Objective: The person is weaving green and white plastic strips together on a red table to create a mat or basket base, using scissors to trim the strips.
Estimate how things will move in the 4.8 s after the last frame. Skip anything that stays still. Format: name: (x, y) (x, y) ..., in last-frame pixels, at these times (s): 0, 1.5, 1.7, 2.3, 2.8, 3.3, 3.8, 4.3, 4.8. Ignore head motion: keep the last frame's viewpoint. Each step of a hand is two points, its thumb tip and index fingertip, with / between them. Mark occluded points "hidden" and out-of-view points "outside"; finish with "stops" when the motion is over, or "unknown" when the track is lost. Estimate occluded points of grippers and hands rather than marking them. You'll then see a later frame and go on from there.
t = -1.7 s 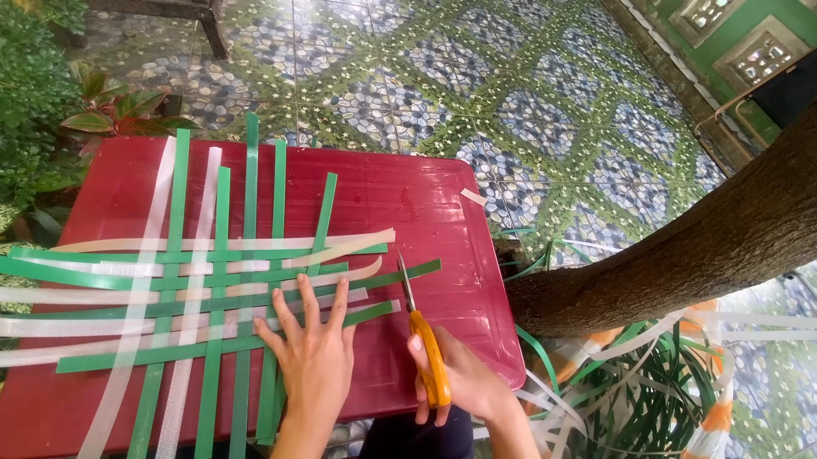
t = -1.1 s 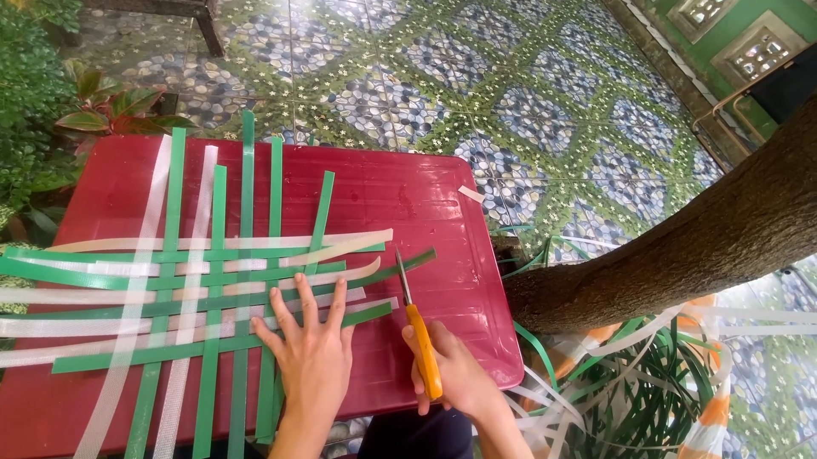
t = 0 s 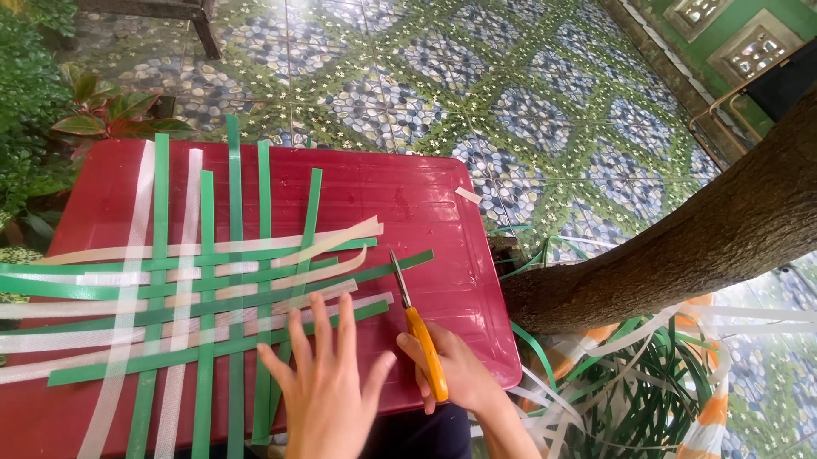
woven green and white strip mat: (200, 300) (209, 299) stops
left hand: (395, 352)/(345, 292) (390, 281)/(391, 267) (389, 278)/(390, 266) (387, 280)/(388, 267) (386, 278)/(387, 265) (387, 281)/(393, 269) (390, 275)/(396, 262) (386, 276)/(395, 262) (379, 280)/(392, 266)
right hand: (396, 338)/(402, 351) (395, 324)/(405, 353) (396, 327)/(410, 365) (397, 332)/(407, 357) (397, 327)/(414, 360) (398, 324)/(416, 363) (403, 319)/(423, 354) (406, 322)/(427, 357) (405, 321)/(430, 359)

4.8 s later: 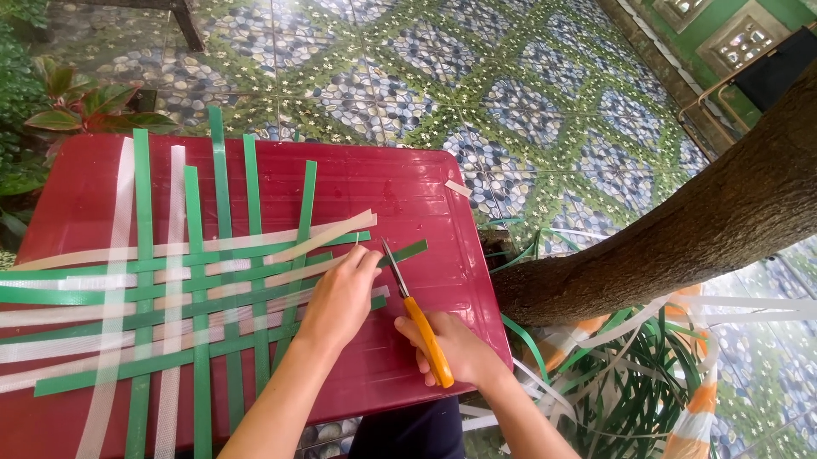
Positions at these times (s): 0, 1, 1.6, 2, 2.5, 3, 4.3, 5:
orange-handled scissors: (416, 312) (424, 321) (420, 311) (424, 305) (421, 307) (422, 299) (438, 280) (439, 282)
woven green and white strip mat: (194, 301) (200, 315) (201, 313) (205, 311) (205, 308) (205, 309) (199, 303) (201, 277)
green plastic strip: (292, 292) (292, 292) (292, 292) (292, 292) (292, 292) (292, 292) (292, 292) (302, 315)
left hand: (367, 276)/(381, 263) (379, 271)/(388, 257) (383, 266)/(386, 254) (387, 269)/(388, 258) (385, 266)/(388, 254) (385, 266)/(387, 253) (332, 239)/(342, 232) (280, 340)/(275, 287)
right hand: (393, 319)/(420, 357) (396, 326)/(411, 359) (400, 324)/(404, 343) (399, 309)/(406, 332) (416, 348)/(409, 338) (395, 299)/(405, 326) (433, 300)/(454, 293) (436, 293)/(460, 288)

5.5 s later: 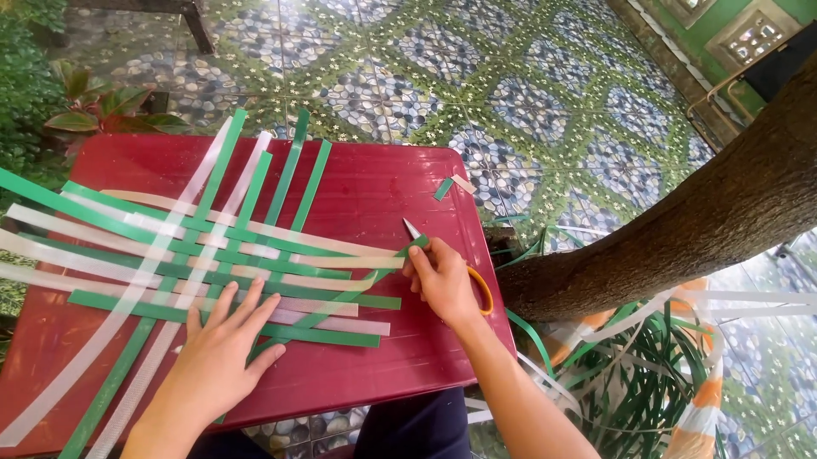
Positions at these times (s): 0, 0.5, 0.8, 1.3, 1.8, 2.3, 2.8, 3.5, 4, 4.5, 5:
woven green and white strip mat: (202, 261) (204, 264) (223, 264) (229, 272) (242, 278) (246, 276) stops
green plastic strip: (306, 321) (298, 327) (292, 343) (284, 358) (277, 369) (270, 369) (197, 388) (213, 382) stops
off-white plastic strip: (255, 227) (255, 227) (255, 227) (255, 227) (255, 227) (255, 227) (255, 227) (255, 227) (255, 227) (305, 275) (325, 262)
left hand: (283, 349)/(278, 295) (280, 360)/(282, 303) (270, 385)/(283, 318) (273, 387)/(267, 311) (264, 391)/(276, 320) (257, 391)/(276, 323) (316, 341)/(303, 290) (333, 343)/(323, 292) (339, 349)/(322, 289) (338, 350)/(324, 291) (340, 351)/(331, 297)
right hand: (414, 249)/(412, 264) (391, 235)/(394, 245) (375, 257)/(376, 256) (354, 262)/(363, 269) (346, 306)/(344, 267) (364, 322)/(363, 310) (361, 337)/(352, 324) (365, 358)/(361, 345) (380, 399)/(376, 378) (391, 413)/(378, 398) (445, 314)/(434, 310)

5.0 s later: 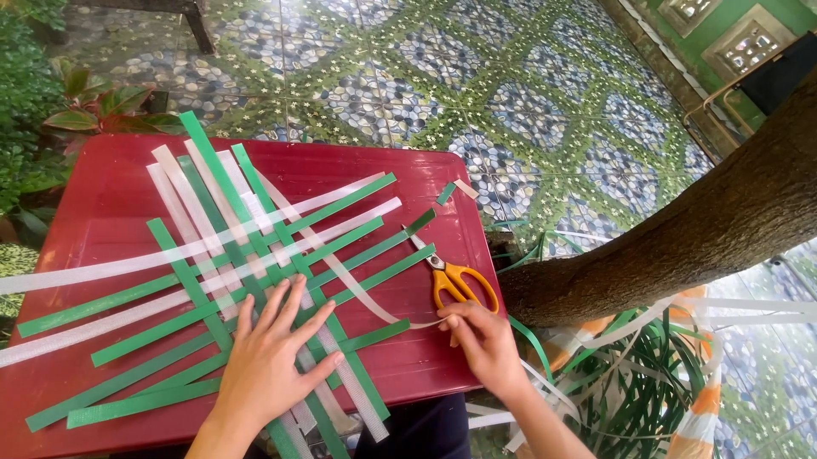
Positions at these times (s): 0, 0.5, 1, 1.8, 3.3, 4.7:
off-white plastic strip: (337, 268) (335, 266) (332, 279) (333, 280) (350, 272) (338, 288)
left hand: (343, 356)/(335, 300) (343, 355)/(335, 300) (342, 355)/(320, 290) stops
right hand: (450, 319)/(438, 315) (435, 349)/(426, 354) (394, 409)/(384, 400) (345, 326)/(351, 300) (386, 311)/(385, 305) (352, 296)/(355, 271)

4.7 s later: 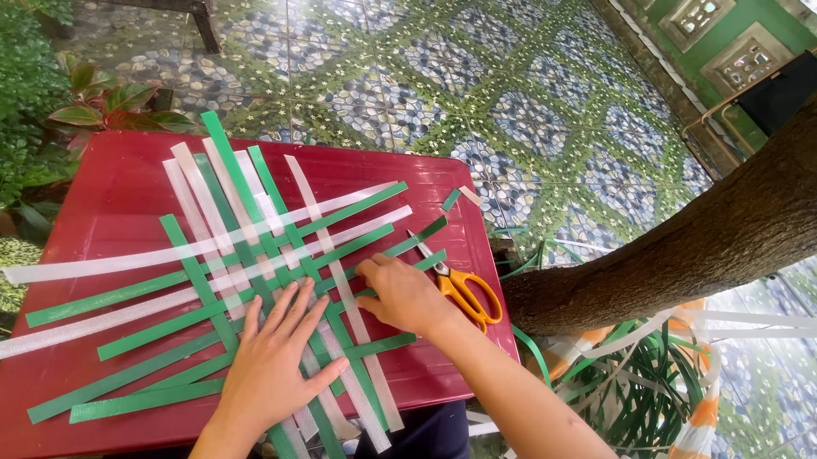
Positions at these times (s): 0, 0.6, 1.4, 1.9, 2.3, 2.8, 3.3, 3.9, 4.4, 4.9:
woven green and white strip mat: (258, 277) (267, 279) (277, 281) stops
off-white plastic strip: (345, 292) (342, 298) (355, 301) stops
green plastic strip: (318, 283) (318, 283) (318, 283) (318, 283) (318, 283) (318, 283) (343, 305) stops
left hand: (348, 360)/(327, 296) (351, 370)/(333, 302) (352, 377)/(340, 305) (354, 382)/(342, 307) (353, 385)/(344, 308) (351, 375)/(349, 308) (343, 365)/(365, 331) (342, 368)/(366, 345) (342, 380)/(362, 364) (345, 373)/(361, 354)
right hand: (358, 300)/(361, 275) (350, 328)/(366, 312) (371, 382)/(363, 320) (377, 368)/(364, 354) (371, 351)/(362, 340) (361, 408)/(375, 389) (374, 457)/(368, 424) (397, 420)/(392, 406) (413, 406)/(424, 371) (407, 397)/(409, 386)

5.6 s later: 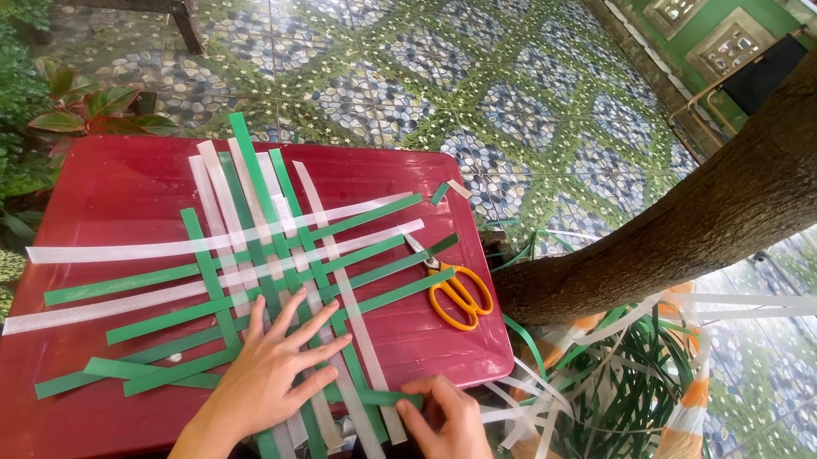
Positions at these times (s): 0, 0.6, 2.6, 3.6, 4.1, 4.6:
green plastic strip: (220, 381) (216, 383) (243, 394) stops
off-white plastic strip: (349, 300) (349, 300) (352, 298) (364, 281) stops
green plastic strip: (329, 298) (329, 298) (327, 292) (349, 287) (359, 284) (351, 288)
left hand: (338, 372)/(354, 339) (348, 395)/(352, 335) (356, 366)/(346, 364) (361, 375)/(346, 366) stops
right hand: (398, 404)/(402, 396) (401, 379)/(406, 372) (390, 421)/(381, 435) (441, 376)/(429, 400) (454, 359)/(444, 384) (436, 379)/(426, 405)

